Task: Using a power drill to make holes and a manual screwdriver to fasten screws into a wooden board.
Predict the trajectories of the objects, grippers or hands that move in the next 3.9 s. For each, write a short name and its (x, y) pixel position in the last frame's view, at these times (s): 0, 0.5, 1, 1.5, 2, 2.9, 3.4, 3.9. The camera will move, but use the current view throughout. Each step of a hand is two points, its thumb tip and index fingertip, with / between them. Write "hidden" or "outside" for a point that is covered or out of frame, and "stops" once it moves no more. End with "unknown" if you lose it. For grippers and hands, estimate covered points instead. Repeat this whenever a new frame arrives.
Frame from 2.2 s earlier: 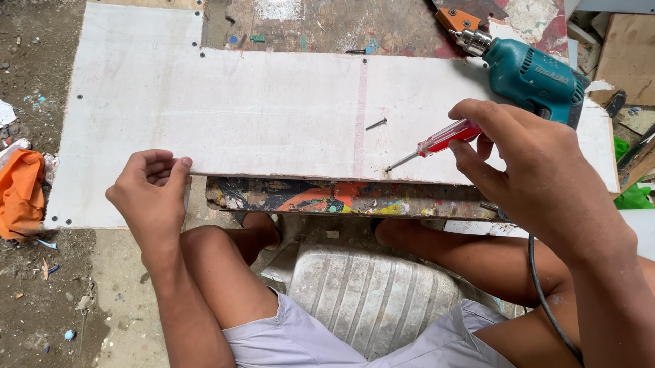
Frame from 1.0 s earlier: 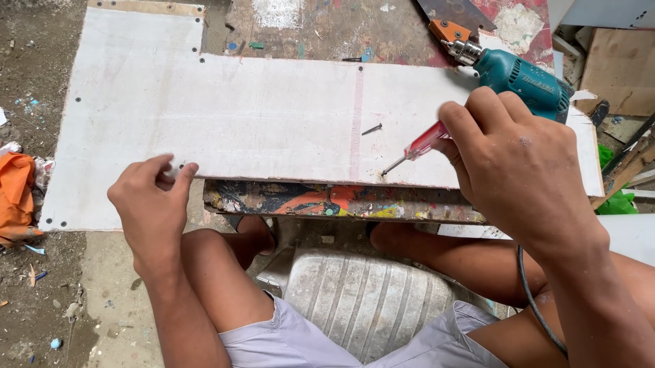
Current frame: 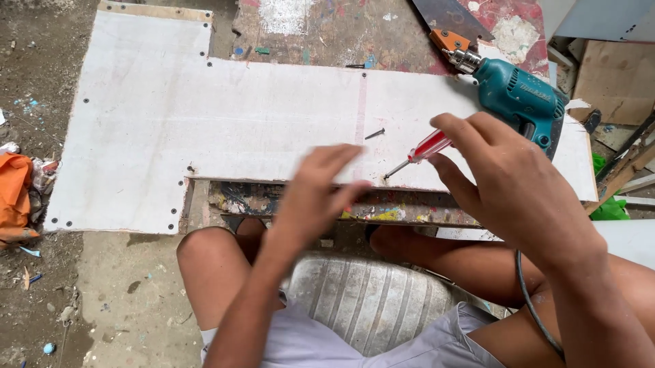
left hand: (361, 183)/(352, 148) (410, 173)/(415, 167) (422, 181)/(430, 147) (424, 168)/(422, 157) (425, 170)/(433, 152) (427, 164)/(419, 143) (416, 155)/(434, 143) (419, 163)/(425, 149)
right hand: (441, 159)/(440, 128) (448, 158)/(440, 142) (426, 147)/(467, 160) (423, 154)/(453, 147) (443, 165)/(449, 148) (421, 151)/(464, 151) (430, 139)/(474, 169) (469, 152)/(444, 131)

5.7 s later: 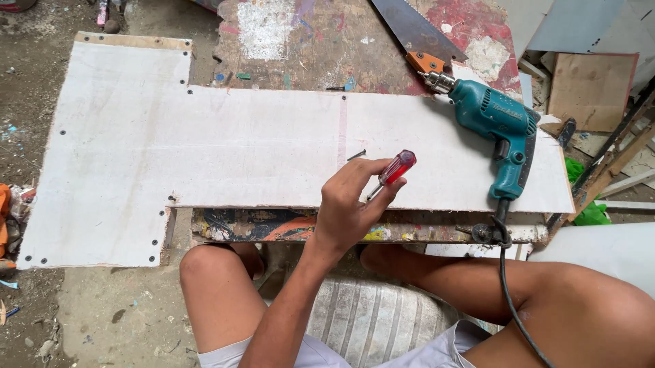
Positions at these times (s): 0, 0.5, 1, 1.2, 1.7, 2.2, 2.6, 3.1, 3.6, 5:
red-handled screwdriver: (391, 174) (389, 166) (409, 196) (394, 173) (390, 183) (402, 179) (402, 169) (401, 165) (400, 166) (398, 182)
left hand: (400, 180)/(396, 165) (397, 176)/(393, 160) (405, 199)/(424, 182) (385, 182)/(403, 168) (381, 184)/(399, 178) (412, 204)/(405, 170) (404, 183)/(398, 168) (402, 187)/(401, 167) (402, 187)/(402, 169) (392, 184)/(407, 181)

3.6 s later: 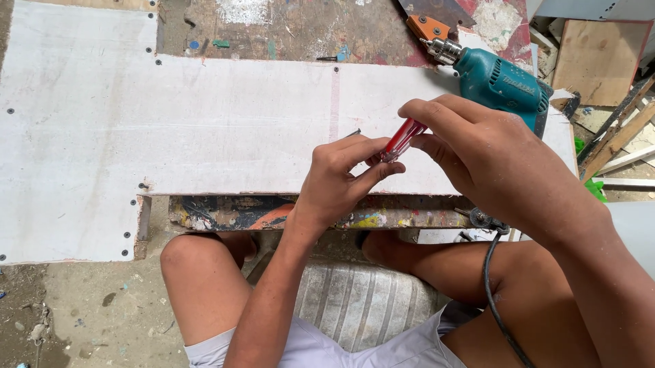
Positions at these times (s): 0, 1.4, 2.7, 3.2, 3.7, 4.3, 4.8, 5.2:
red-handled screwdriver: (397, 144) (395, 162) (398, 164) (383, 156) (391, 163) (407, 146) (404, 148) (408, 154)
left hand: (399, 168)/(400, 147) (388, 165)/(404, 160) (397, 175)/(403, 170) (396, 171)/(401, 157) (418, 183)/(386, 177) (433, 158)/(413, 139) (431, 180)/(401, 144) (432, 170)/(419, 151)
right hand: (424, 141)/(410, 121) (390, 148)/(428, 154) (401, 174)/(380, 162) (373, 148)/(424, 150) (414, 167)/(404, 163) (398, 131)/(460, 161) (428, 147)/(432, 145) (407, 122)/(453, 160)

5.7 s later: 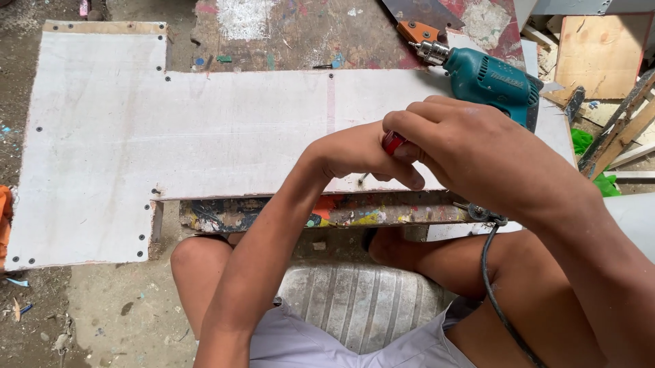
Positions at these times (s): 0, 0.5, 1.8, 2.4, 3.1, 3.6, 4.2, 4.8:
red-handled screwdriver: (389, 147) (398, 150) (389, 143) (369, 152) (386, 134) (376, 159) (367, 167) (373, 167)
left hand: (416, 183)/(391, 152) (422, 181)/(411, 155) (396, 155)/(400, 143) (406, 180)/(371, 165) (421, 145)/(396, 149) (362, 167)/(370, 156) (348, 188)/(359, 170) (347, 189)/(356, 166)
right hand: (417, 146)/(394, 135) (389, 123)/(437, 153) (391, 145)/(409, 136) (402, 158)/(384, 133) (419, 124)/(385, 113) (399, 148)/(378, 141) (381, 155)/(381, 159) (377, 168)/(380, 164)

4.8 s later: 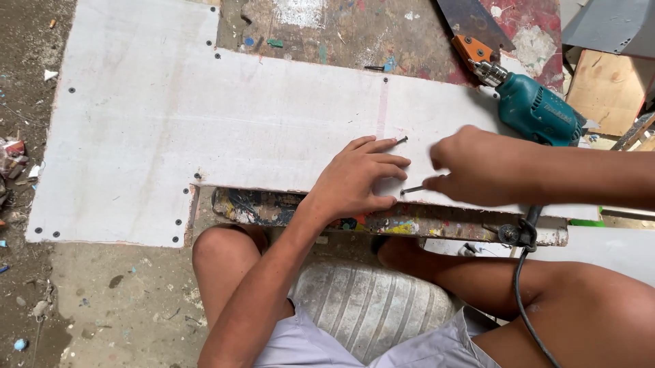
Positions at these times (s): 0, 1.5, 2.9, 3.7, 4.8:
red-handled screwdriver: (428, 186) (441, 189) (440, 191) (440, 186) (432, 192)
right hand: (433, 188)/(434, 183) (439, 192)/(450, 200) (441, 200)/(444, 204) (445, 199)/(453, 200) (429, 191)/(430, 194)

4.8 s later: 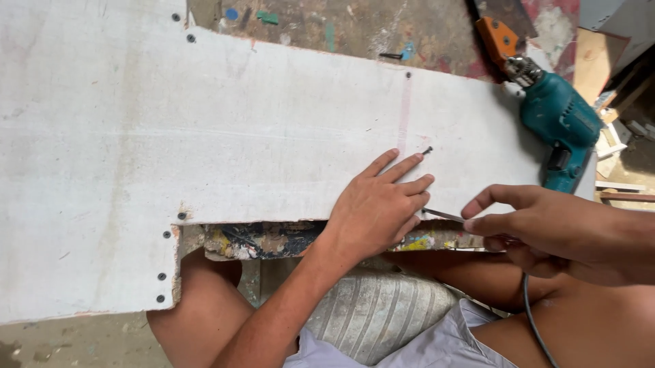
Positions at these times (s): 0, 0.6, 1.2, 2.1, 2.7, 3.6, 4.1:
red-handled screwdriver: (471, 223) (469, 217) (617, 181) (444, 242) (308, 237) (254, 238) (258, 246)
white T-shaped wooden board: (305, 136) (305, 136) (317, 145) (395, 200) (343, 313) stops
left hand: (415, 218)/(420, 200) (415, 223)/(422, 202) (413, 227)/(431, 200) (379, 243)/(372, 249) (244, 242)/(244, 232) (249, 239)/(249, 226) (248, 241)/(253, 221)
right hand: (468, 222)/(467, 224) (518, 228)/(505, 234) (591, 186)/(607, 206) (447, 264)/(445, 237) (321, 265)/(307, 248) (255, 252)/(277, 233) (246, 283)/(287, 246)

